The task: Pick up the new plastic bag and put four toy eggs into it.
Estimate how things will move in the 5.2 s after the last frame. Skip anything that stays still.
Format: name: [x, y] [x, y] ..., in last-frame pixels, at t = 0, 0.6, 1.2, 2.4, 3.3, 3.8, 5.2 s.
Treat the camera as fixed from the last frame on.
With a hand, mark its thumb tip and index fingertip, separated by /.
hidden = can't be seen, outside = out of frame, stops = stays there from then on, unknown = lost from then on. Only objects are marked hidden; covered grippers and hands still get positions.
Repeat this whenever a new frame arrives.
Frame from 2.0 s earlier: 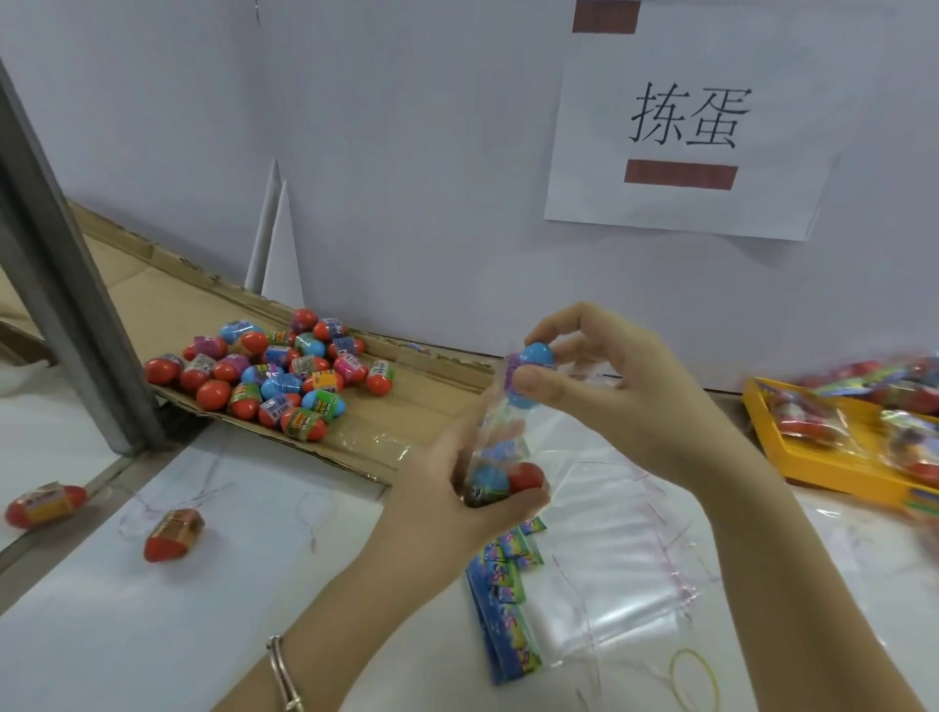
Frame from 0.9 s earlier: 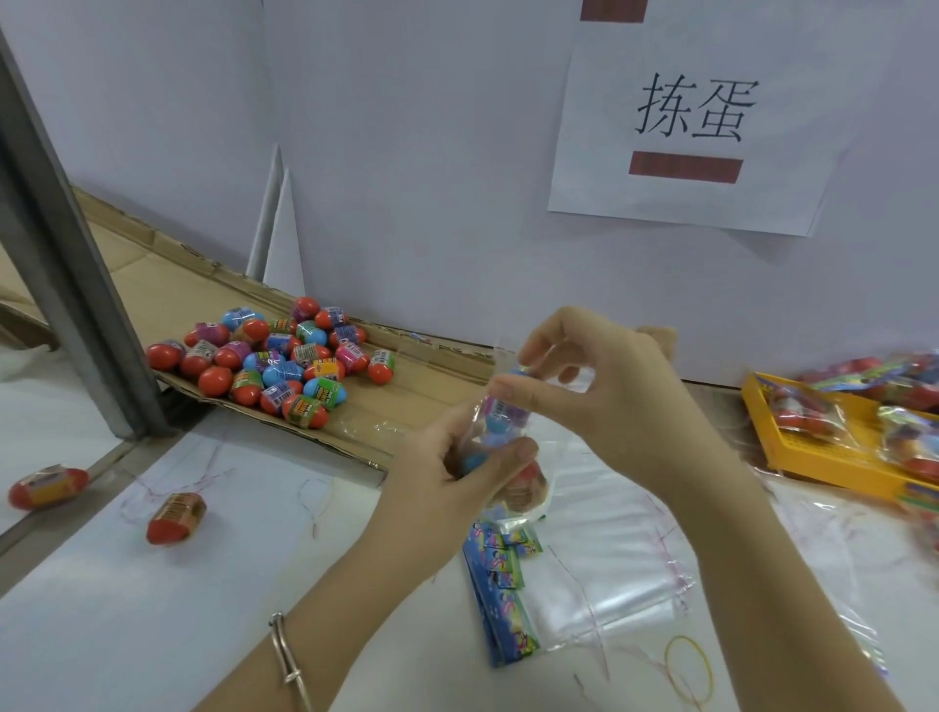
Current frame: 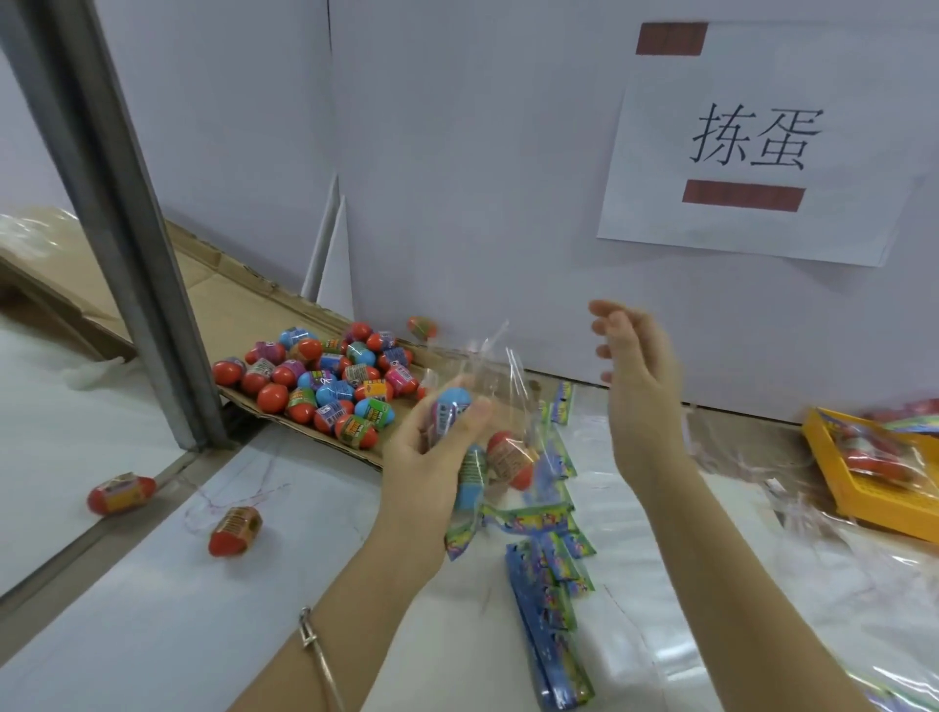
clear plastic bag with colorful header: [489, 448] [451, 414] [535, 441] [538, 445] [518, 440] [513, 435] [496, 457]
blue toy egg with purple label: [450, 415] [420, 398] [508, 445] [518, 450] [485, 419] [478, 412] [477, 437]
red toy egg with gray-green label: hidden [505, 355] [594, 361] [558, 395] [534, 410] [522, 419] [512, 438]
thin adhesive backing strip: hidden hidden hidden hidden [501, 333] [510, 338] [490, 362]
left hand: [496, 411]/[484, 380] [465, 396]/[453, 371] [551, 471]/[532, 416] [555, 464]/[536, 392] [528, 437]/[509, 377] [503, 412]/[521, 380] [467, 398]/[466, 383]
right hand: [601, 316]/[586, 304] [489, 340]/[499, 334] [622, 329]/[594, 348] [546, 370]/[564, 366] [544, 374]/[595, 278] [521, 402]/[520, 395] [526, 385]/[534, 365]

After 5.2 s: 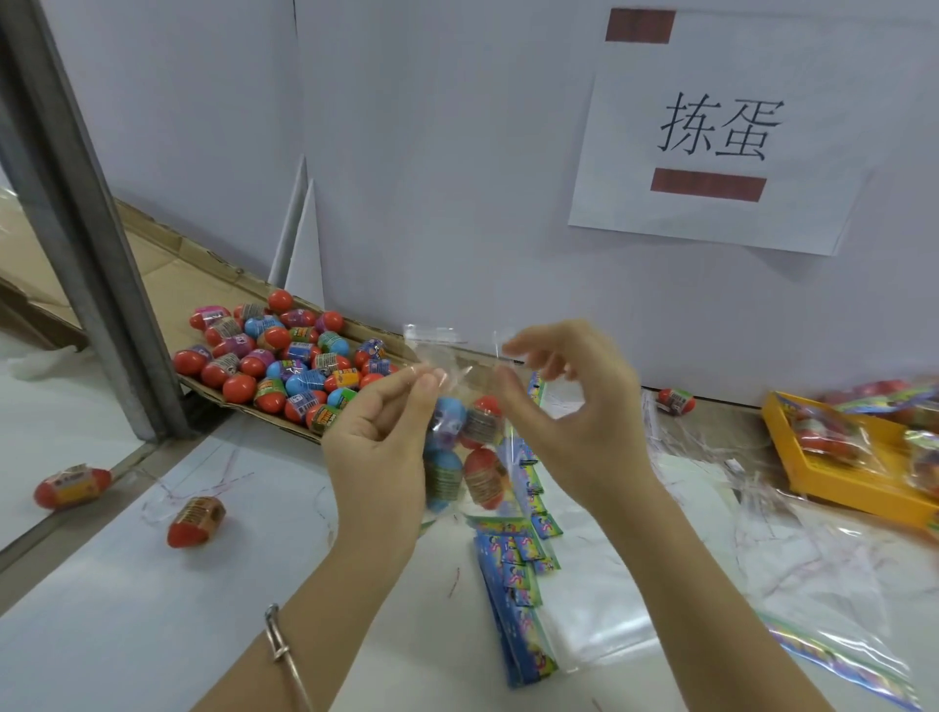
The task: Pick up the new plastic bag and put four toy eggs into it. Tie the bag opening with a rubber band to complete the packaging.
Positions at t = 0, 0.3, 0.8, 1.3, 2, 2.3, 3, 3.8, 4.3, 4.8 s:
clear plastic bag with colorful header: [464, 440] [496, 479] [503, 476] [479, 468] [436, 450] [434, 443] [499, 465] [531, 444] [530, 452] [526, 458]
blue toy egg with purple label: [445, 421] [493, 446] [508, 454] [456, 436] [412, 430] [411, 427] [476, 443] [504, 424] stops
red toy egg with gray-green label: [480, 421] [497, 433] [527, 454] [502, 439] [451, 429] [450, 424] [522, 443] [546, 425] stops
thin adhesive backing strip: [458, 346] [485, 359] [494, 367] [576, 345] [604, 392] hidden hidden hidden hidden hidden
left hand: [435, 382]/[433, 368] [486, 409]/[488, 352] [500, 421]/[499, 361] [442, 391]/[446, 358] [395, 386]/[398, 362] [392, 385]/[393, 357] [465, 399]/[459, 362] [475, 400]/[492, 396] [472, 401]/[481, 390] [457, 402]/[465, 422]
right hand: [493, 368]/[499, 348] [494, 365]/[485, 354] [520, 348]/[521, 377] [650, 316]/[644, 316] [642, 374]/[633, 383] [627, 427]/[623, 443] [543, 425]/[526, 414] [579, 392]/[579, 397] [581, 406]/[569, 399] [581, 410]/[562, 383]

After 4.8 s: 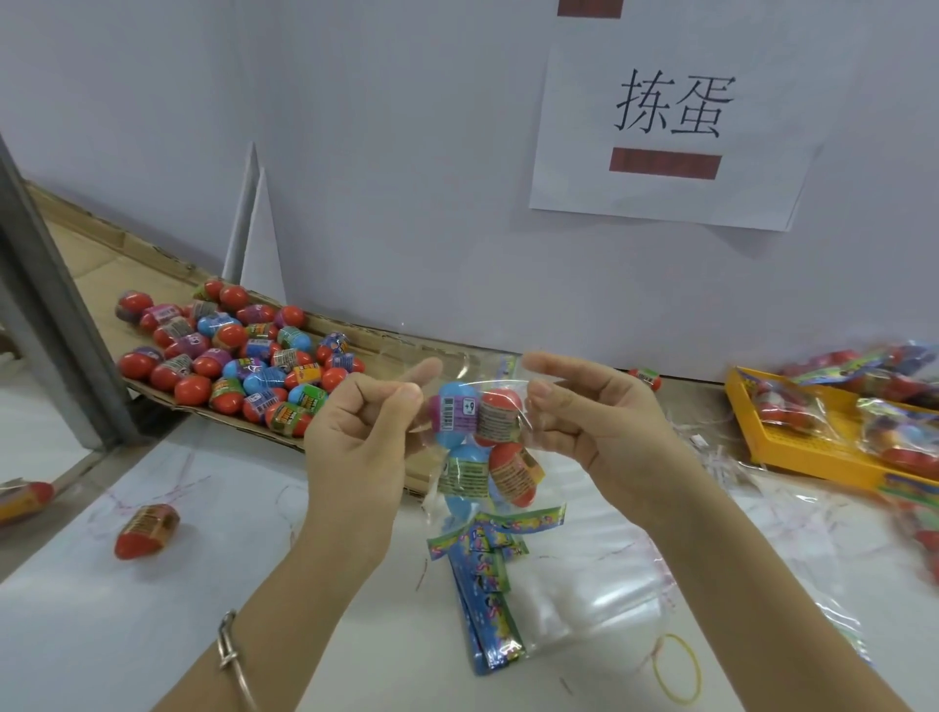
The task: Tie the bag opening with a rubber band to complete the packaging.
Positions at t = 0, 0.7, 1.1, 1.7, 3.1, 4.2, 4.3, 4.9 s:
clear plastic bag with colorful header: [484, 445] [486, 444] [481, 446] [486, 449] [482, 456] [481, 417] [482, 419] [513, 411]
blue toy egg with purple label: [456, 413] [447, 412] [447, 414] [453, 417] [444, 431] [451, 398] [452, 401] [477, 399]
red toy egg with gray-green label: [499, 415] [493, 411] [492, 414] [496, 418] [493, 431] [503, 394] [503, 395] [528, 390]
left hand: [414, 392]/[419, 412] [428, 381]/[449, 368] [428, 380]/[445, 358] [452, 396]/[453, 361] [473, 410]/[429, 434] [500, 436]/[474, 368] [500, 439]/[474, 370] [473, 404]/[439, 396]
right hand: [537, 394]/[518, 367] [534, 393]/[524, 373] [535, 399]/[524, 380] [540, 399]/[531, 380] [539, 411]/[553, 414] [567, 363]/[565, 376] [551, 396]/[559, 390] [563, 378]/[550, 359]

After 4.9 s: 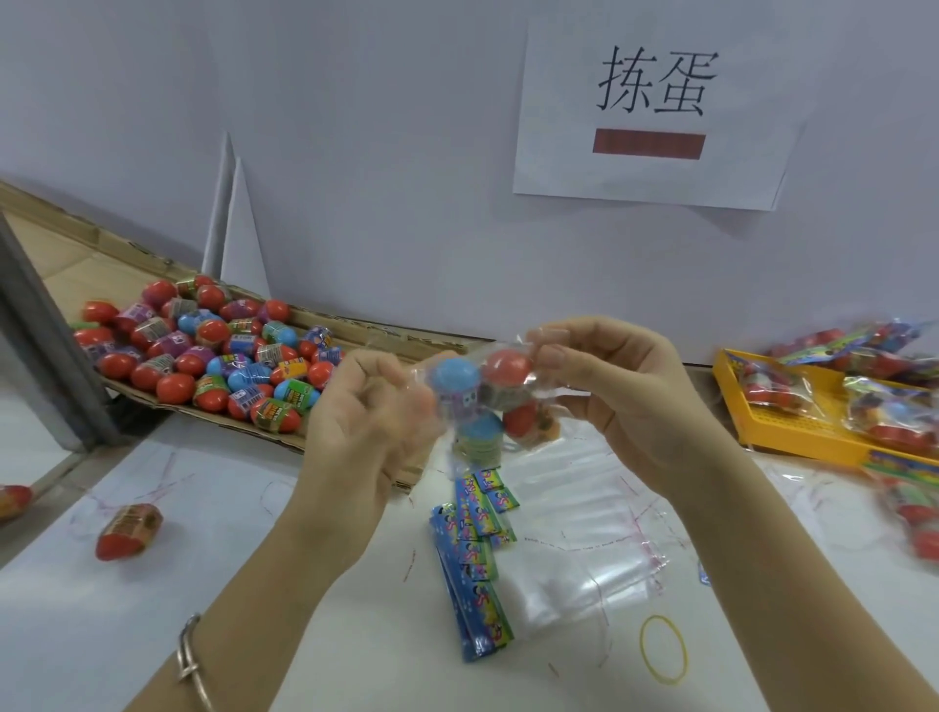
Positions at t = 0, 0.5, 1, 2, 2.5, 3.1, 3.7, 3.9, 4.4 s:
clear plastic bag with colorful header: [491, 399] [487, 407] [474, 407] [456, 406] [473, 405] [478, 410] [499, 422] [503, 428] [492, 449]
blue toy egg with purple label: [455, 388] [453, 402] [440, 400] [424, 380] [440, 376] [440, 391] [466, 405] [466, 415] [445, 415]
red toy egg with gray-green label: [506, 377] [495, 387] [484, 392] [472, 381] [490, 374] [489, 388] [512, 396] [511, 403] [495, 408]
left hand: [450, 393]/[416, 386] [421, 375]/[433, 404] [405, 374]/[419, 385] [424, 385]/[446, 376] [460, 423]/[458, 366] [400, 372]/[420, 359] [422, 378]/[442, 375] [423, 381]/[438, 385] [417, 372]/[420, 413]
right hand: [542, 364]/[528, 345] [527, 363]/[510, 348] [530, 365]/[512, 362] [516, 353]/[504, 355] [529, 338]/[517, 334] [519, 360]/[510, 365] [543, 363]/[528, 367] [538, 368]/[524, 369] [526, 376]/[513, 383]

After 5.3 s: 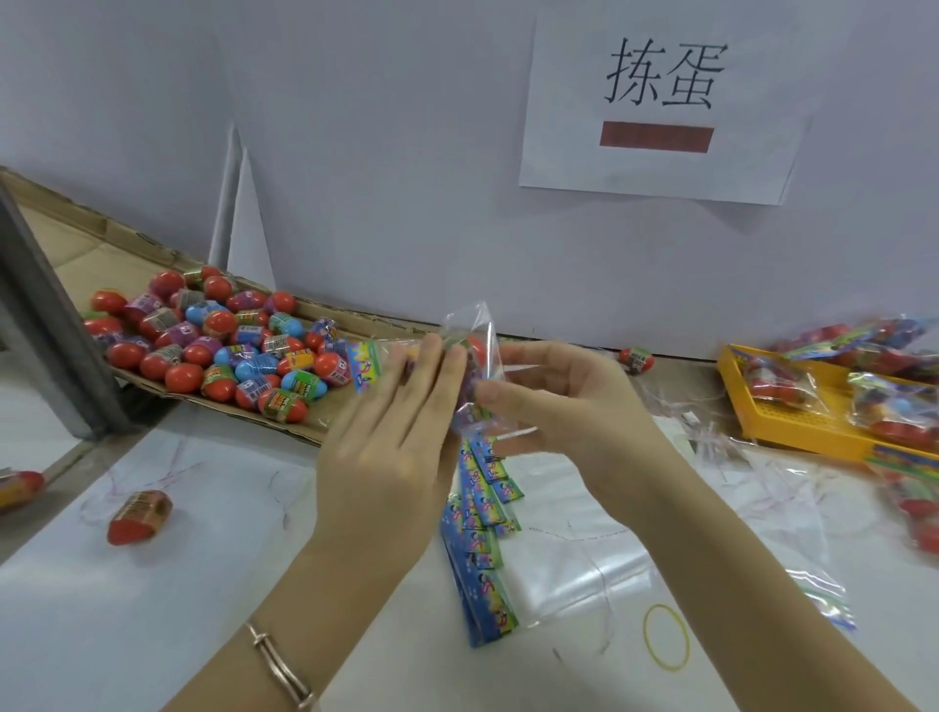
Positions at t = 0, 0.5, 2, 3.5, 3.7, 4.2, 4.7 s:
clear plastic bag with colorful header: [458, 374] [470, 432] [471, 376] [473, 394] [463, 404] [454, 409] [449, 419]
blue toy egg with purple label: [469, 393] [499, 420] [517, 351] [500, 346] [494, 361] [473, 366] [453, 373]
red toy egg with gray-green label: [471, 354] [459, 401] [469, 330] [442, 347] [436, 354] [426, 365] [402, 382]
left hand: [460, 411]/[446, 350] [485, 457]/[476, 395] [468, 413]/[466, 387] [437, 379]/[459, 372] [438, 370]/[459, 367] [431, 365]/[455, 367] [439, 391]/[431, 368]
right hand: [472, 391]/[480, 361] [495, 418]/[480, 373] [528, 370]/[504, 355] [525, 349]/[497, 348] [517, 382]/[501, 370] [496, 386]/[490, 379] [476, 395]/[472, 360]

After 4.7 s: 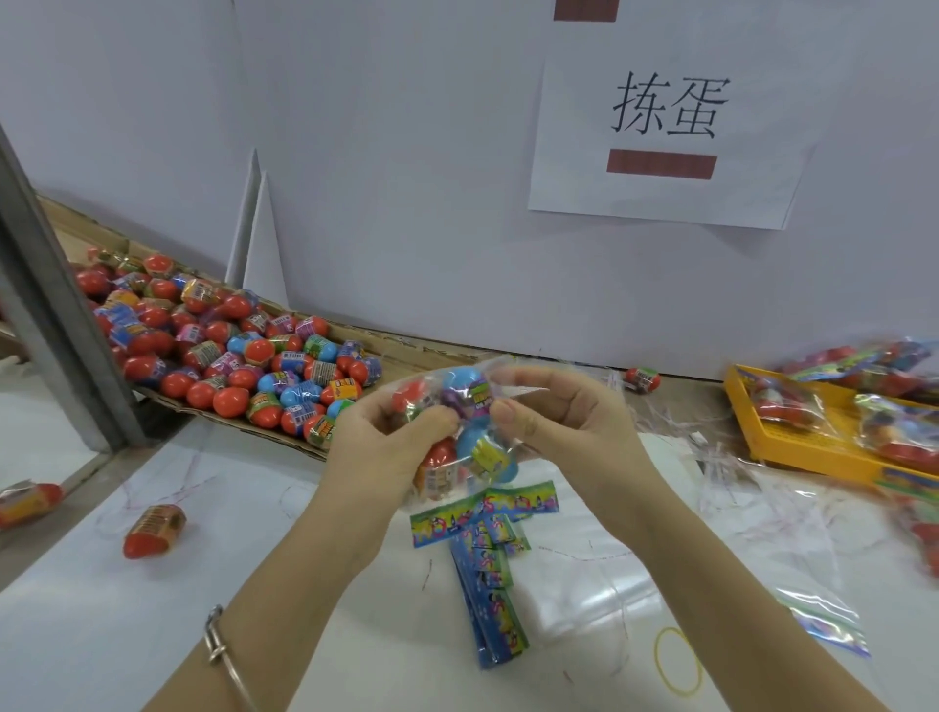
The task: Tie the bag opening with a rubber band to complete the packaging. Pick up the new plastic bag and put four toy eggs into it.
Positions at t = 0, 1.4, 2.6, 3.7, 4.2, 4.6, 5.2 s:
clear plastic bag with colorful header: [462, 437] [506, 408] [495, 398] [581, 327] hidden hidden hidden
blue toy egg with purple label: [467, 392] [529, 360] [515, 445] [558, 373] hidden hidden hidden
red toy egg with gray-green label: [417, 401] [476, 375] [469, 440] [614, 377] hidden hidden hidden
left hand: [451, 409]/[444, 387] [510, 419]/[496, 387] [443, 387]/[465, 367] [548, 489]/[521, 415] [604, 508]/[626, 482] unknown
right hand: [490, 414]/[485, 380] [546, 378]/[523, 345] [531, 377]/[507, 365] [606, 356]/[603, 339] unknown

